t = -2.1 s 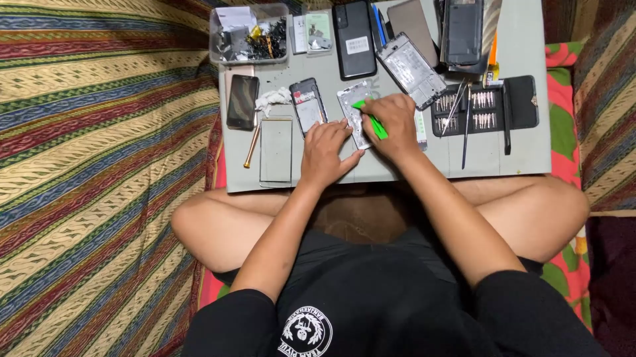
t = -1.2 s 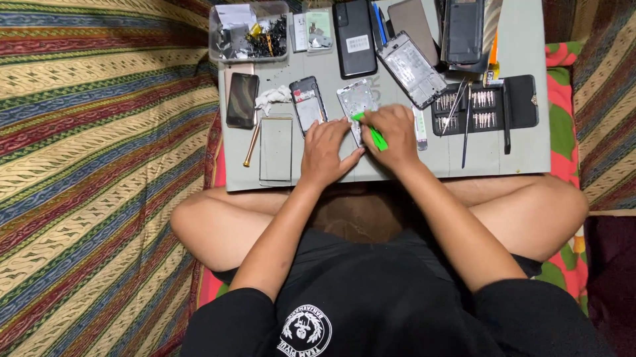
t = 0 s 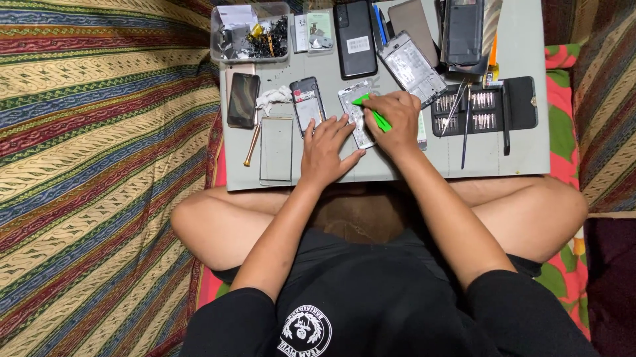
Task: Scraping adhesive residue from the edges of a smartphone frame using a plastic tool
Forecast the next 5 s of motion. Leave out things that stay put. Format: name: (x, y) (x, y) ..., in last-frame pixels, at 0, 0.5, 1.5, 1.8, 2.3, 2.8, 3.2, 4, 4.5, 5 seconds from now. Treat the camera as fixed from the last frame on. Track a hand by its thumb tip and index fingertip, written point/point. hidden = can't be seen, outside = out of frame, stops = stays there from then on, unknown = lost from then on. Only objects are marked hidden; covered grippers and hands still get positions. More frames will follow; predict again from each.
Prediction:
green plastic scraper: (373, 112) (368, 114) (359, 117) (362, 121) (372, 115) (383, 109) (385, 110) (379, 110) (378, 114) (376, 116)
left hand: (365, 151)/(355, 126) (364, 150)/(354, 126) (356, 145)/(348, 133) (356, 146)/(348, 132) (355, 145)/(348, 132) (355, 143)/(344, 114) (356, 144)/(351, 128) (355, 144)/(348, 116) (357, 145)/(352, 126) (357, 145)/(351, 126)
right hand: (364, 109)/(361, 103) (359, 110)/(357, 105) (354, 119)/(352, 103) (359, 119)/(354, 106) (364, 110)/(361, 100) (379, 104)/(374, 100) (380, 106)/(376, 98) (375, 107)/(372, 102) (370, 109)/(368, 101) (368, 112)/(367, 102)

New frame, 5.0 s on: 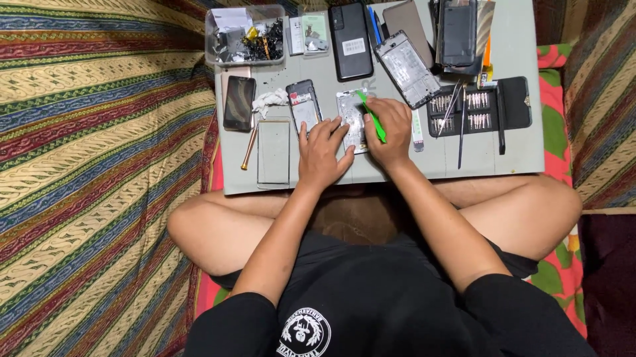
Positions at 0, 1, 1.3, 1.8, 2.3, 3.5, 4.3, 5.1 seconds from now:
green plastic scraper: (373, 117) (360, 120) (362, 124) (363, 127) (362, 120) (360, 119) (363, 122) (365, 140)
right hand: (364, 114)/(364, 104) (355, 121)/(355, 110) (356, 123)/(356, 113) (356, 122)/(358, 117) (357, 119)/(357, 110) (355, 121)/(356, 106) (355, 125)/(358, 111) (359, 142)/(361, 130)

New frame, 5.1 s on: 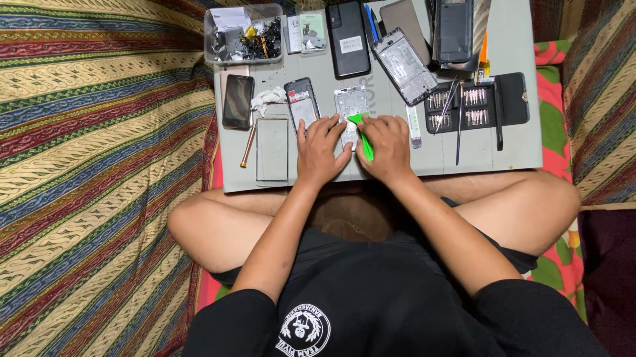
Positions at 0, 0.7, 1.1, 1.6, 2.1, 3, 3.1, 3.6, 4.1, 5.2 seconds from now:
green plastic scraper: (363, 137) (361, 136) (360, 125) (358, 114) (366, 154) (360, 120) (357, 112) (364, 159) (364, 168) (363, 157)
right hand: (357, 139)/(358, 127) (356, 138)/(357, 125) (358, 127)/(354, 114) (356, 119)/(354, 104) (363, 156)/(361, 143) (358, 124)/(355, 109) (356, 119)/(353, 103) (363, 164)/(358, 147) (363, 173)/(358, 158) (362, 162)/(357, 148)

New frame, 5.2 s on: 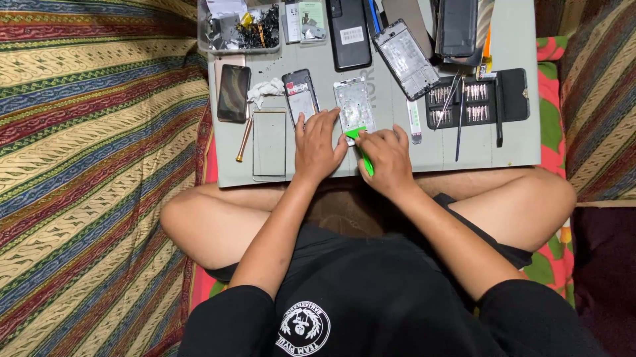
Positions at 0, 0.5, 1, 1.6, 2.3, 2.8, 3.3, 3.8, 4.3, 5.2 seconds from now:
green plastic scraper: (363, 151) (350, 108) (357, 136) (358, 138) (354, 116) (355, 121) (360, 135) stops
right hand: (361, 156)/(356, 142) (347, 117)/(345, 100) (355, 142)/(351, 126) (355, 146)/(352, 128) (347, 129)/(348, 104) (344, 130)/(349, 109) (341, 146)/(351, 126) (345, 127)/(348, 121) (350, 124)/(356, 124) (350, 123)/(358, 127)

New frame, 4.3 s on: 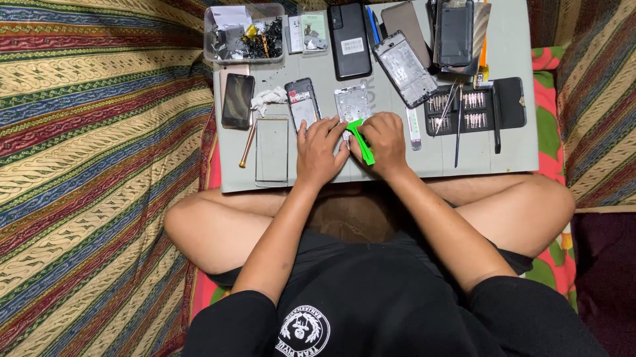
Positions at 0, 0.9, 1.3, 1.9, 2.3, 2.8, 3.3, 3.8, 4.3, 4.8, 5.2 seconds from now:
green plastic scraper: (361, 141) (360, 141) (357, 130) (352, 111) (354, 122) (360, 141) (360, 143) (360, 143) (360, 141) (357, 118) (350, 110)
right hand: (352, 131)/(358, 130) (352, 129)/(360, 133) (347, 120)/(358, 119) (344, 105)/(355, 104) (346, 116)/(353, 109) (350, 135)/(357, 128) (351, 136)/(357, 126) (350, 136)/(353, 125) (352, 135)/(352, 126) (349, 114)/(349, 107) (344, 106)/(348, 101)

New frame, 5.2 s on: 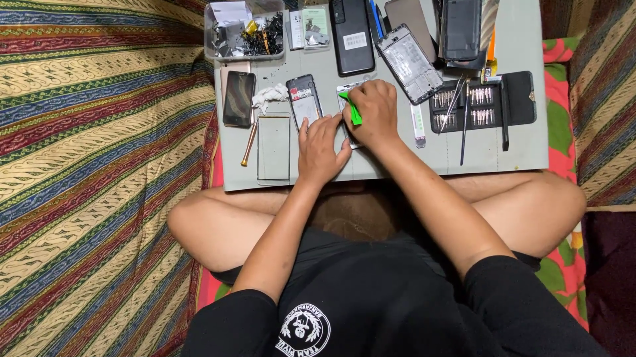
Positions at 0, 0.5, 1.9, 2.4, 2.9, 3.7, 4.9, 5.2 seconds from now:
green plastic scraper: (352, 107) (356, 113) (367, 163) (362, 147) (354, 115) (360, 121) (358, 125) (363, 118)
right hand: (346, 103)/(350, 98) (351, 110)/(352, 100) (361, 158)/(361, 147) (358, 142)/(356, 132) (350, 110)/(348, 101) (351, 116)/(357, 106) (346, 124)/(352, 110) (358, 117)/(357, 109)

